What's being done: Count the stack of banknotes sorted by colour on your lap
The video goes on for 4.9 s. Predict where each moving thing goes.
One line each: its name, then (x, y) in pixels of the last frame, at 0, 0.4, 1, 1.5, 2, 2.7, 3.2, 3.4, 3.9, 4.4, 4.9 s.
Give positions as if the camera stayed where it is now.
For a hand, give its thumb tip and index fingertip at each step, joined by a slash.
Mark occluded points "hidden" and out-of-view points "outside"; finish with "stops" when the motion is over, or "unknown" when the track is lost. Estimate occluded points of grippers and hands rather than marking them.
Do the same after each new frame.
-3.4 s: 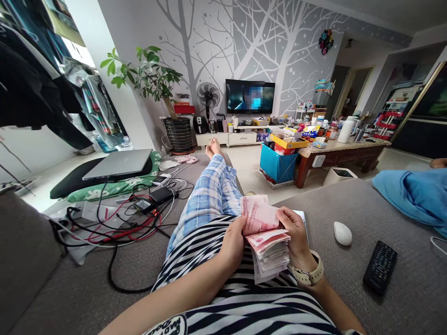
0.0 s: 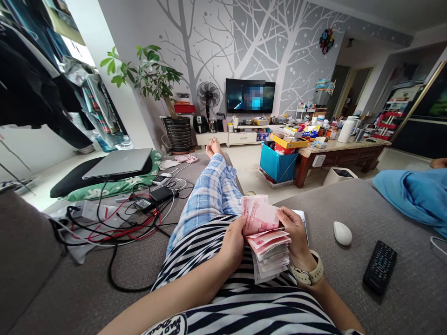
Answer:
left hand: (246, 217)/(253, 220) (249, 215)/(256, 219) (258, 219)/(259, 218) (247, 215)/(253, 218) (246, 217)/(253, 219) (249, 218)/(254, 223) (249, 218)/(254, 221) (248, 217)/(254, 220) (252, 217)/(257, 219) (256, 219)/(259, 220) (248, 217)/(254, 216)

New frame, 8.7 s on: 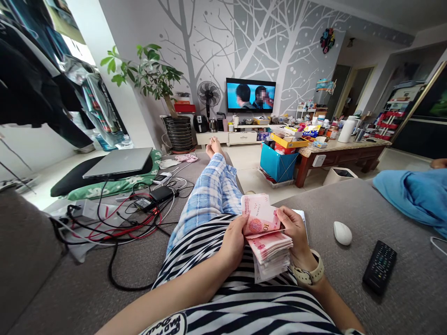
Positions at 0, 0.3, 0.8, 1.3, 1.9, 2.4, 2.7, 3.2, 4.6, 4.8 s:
left hand: (248, 215)/(255, 217) (249, 215)/(256, 219) (251, 216)/(257, 220) (257, 218)/(260, 219) (249, 214)/(255, 215) (249, 214)/(254, 216) (249, 214)/(255, 216) (250, 216)/(256, 217) (257, 217)/(261, 219) (262, 222)/(263, 222)
right hand: (276, 209)/(280, 224) (277, 210)/(279, 225) (277, 210)/(278, 225) (275, 209)/(280, 223) (278, 209)/(283, 225) (278, 209)/(283, 225) (278, 209)/(283, 225) (278, 209)/(283, 226) (271, 212)/(277, 212) (271, 209)/(272, 213)

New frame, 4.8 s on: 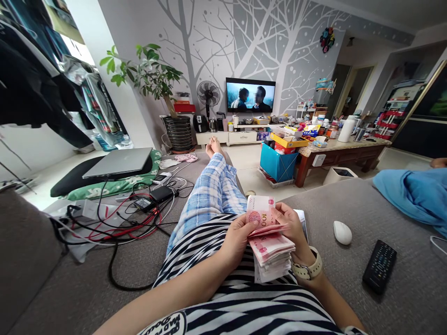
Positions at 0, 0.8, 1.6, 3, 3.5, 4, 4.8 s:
stack of banknotes: (270, 239) (270, 240) (258, 221) (220, 231) stops
right hand: (270, 208)/(272, 212) (271, 206)/(270, 214) (253, 234)/(249, 214) (231, 255)/(231, 229) (232, 271)/(223, 248) (228, 277)/(218, 249) (230, 273)/(220, 244)

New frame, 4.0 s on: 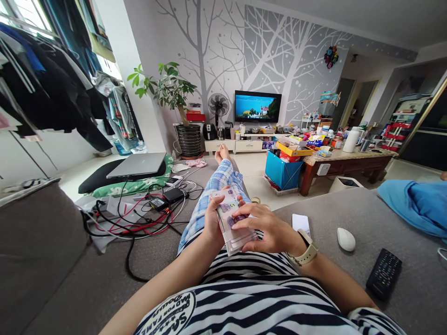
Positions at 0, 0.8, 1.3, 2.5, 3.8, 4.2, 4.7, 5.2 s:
stack of banknotes: (233, 221) (233, 221) (233, 221) (255, 221) (234, 210) (242, 210) (250, 214) (256, 224)
left hand: (226, 197)/(230, 187) (226, 196)/(228, 190) (225, 196)/(227, 192) (257, 200)/(255, 186) (228, 211)/(235, 209) (236, 212)/(244, 212) (242, 211)/(249, 211) (249, 217)/(250, 215)
right hand: (240, 255)/(232, 233) (241, 252)/(233, 229) (239, 252)/(233, 230) (259, 214)/(253, 216) (237, 210)/(231, 206) (245, 202)/(239, 197) (255, 203)/(246, 197) (264, 213)/(247, 208)

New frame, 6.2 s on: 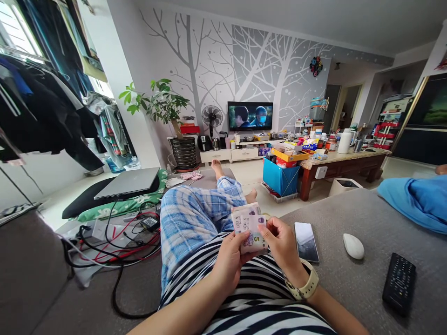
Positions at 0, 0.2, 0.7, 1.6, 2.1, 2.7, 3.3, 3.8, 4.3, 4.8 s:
stack of banknotes: (249, 229) (249, 229) (247, 229) (248, 229) (252, 239) stops
right hand: (259, 225)/(267, 236) (260, 224)/(266, 236) (261, 229)/(259, 233) (261, 233)/(260, 240) (268, 222)/(271, 234) (265, 225)/(269, 239) (264, 229)/(263, 239) (264, 231)/(262, 240) (265, 232)/(262, 243) (267, 233)/(262, 242)

